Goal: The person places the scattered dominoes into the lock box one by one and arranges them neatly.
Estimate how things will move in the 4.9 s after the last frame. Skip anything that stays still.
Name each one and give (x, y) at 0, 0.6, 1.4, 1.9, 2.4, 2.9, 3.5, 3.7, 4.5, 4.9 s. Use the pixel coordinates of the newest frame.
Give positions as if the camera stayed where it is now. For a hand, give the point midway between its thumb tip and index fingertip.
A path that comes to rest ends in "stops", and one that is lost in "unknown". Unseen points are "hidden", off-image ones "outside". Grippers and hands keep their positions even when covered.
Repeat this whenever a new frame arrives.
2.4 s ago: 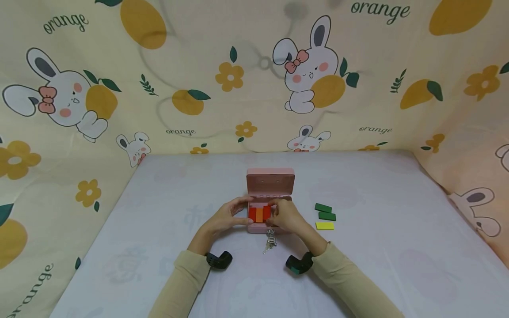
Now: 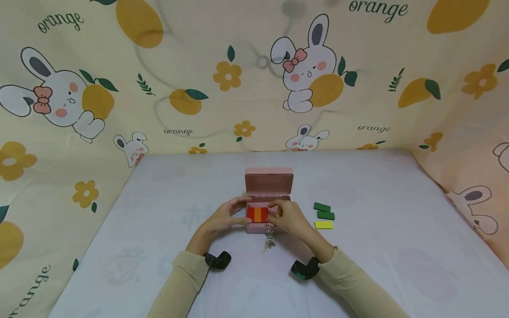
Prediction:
right hand: (275, 214) (281, 214) (299, 217) (308, 219) (316, 221) (324, 222) (333, 224) (334, 226) stops

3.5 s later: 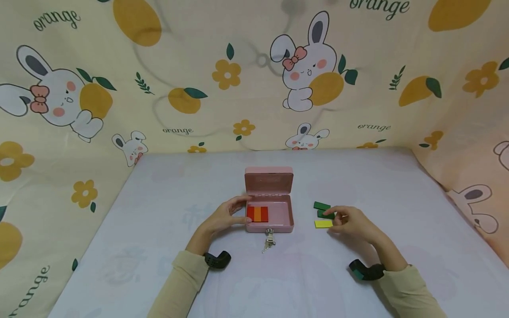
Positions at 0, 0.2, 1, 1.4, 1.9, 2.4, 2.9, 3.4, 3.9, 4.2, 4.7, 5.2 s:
yellow domino: (323, 223) (324, 224) (322, 226) (322, 225) (322, 225) (323, 226) (323, 225) (320, 222) (316, 220) (314, 218) (312, 215) (309, 212)
right hand: (333, 223) (335, 225) (334, 230) (331, 227) (329, 227) (331, 228) (331, 227) (328, 224) (325, 221) (323, 220) (321, 217) (318, 214)

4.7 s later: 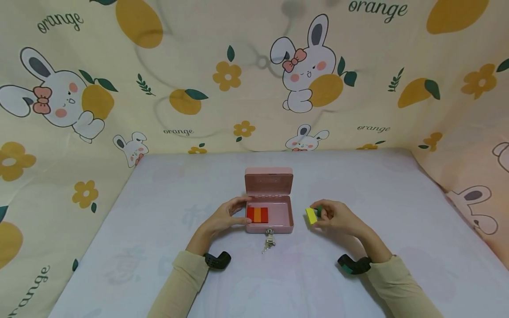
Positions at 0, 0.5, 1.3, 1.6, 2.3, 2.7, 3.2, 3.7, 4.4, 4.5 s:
yellow domino: (312, 216) (309, 212) (302, 209) (298, 209) (290, 209) (286, 210) (280, 211) (275, 210) stops
right hand: (320, 218) (318, 215) (310, 211) (306, 211) (298, 211) (294, 212) (288, 212) (283, 212) (278, 213) (279, 214)

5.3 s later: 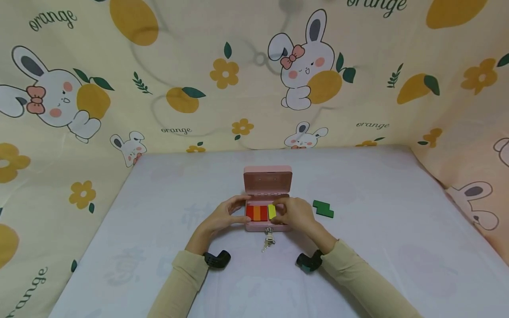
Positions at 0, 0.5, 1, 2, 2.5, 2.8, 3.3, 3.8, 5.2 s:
right hand: (278, 213) (279, 214) (281, 214) (279, 213) (281, 213) (283, 212) (291, 213) (301, 210) (327, 209)

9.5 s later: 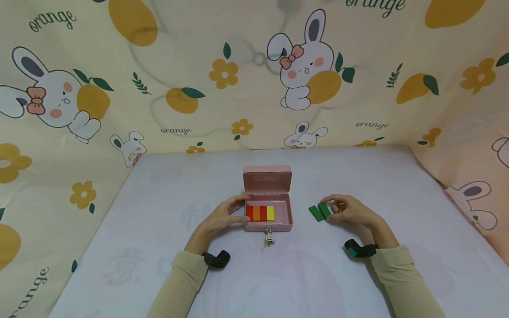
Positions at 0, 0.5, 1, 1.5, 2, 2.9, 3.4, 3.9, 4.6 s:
green domino: (324, 209) (322, 208) (318, 207) (315, 207) (309, 207) (300, 205) (296, 206) (290, 207) (285, 208)
right hand: (332, 212) (329, 210) (324, 209) (322, 209) (316, 208) (307, 207) (303, 208) (297, 208) (291, 210)

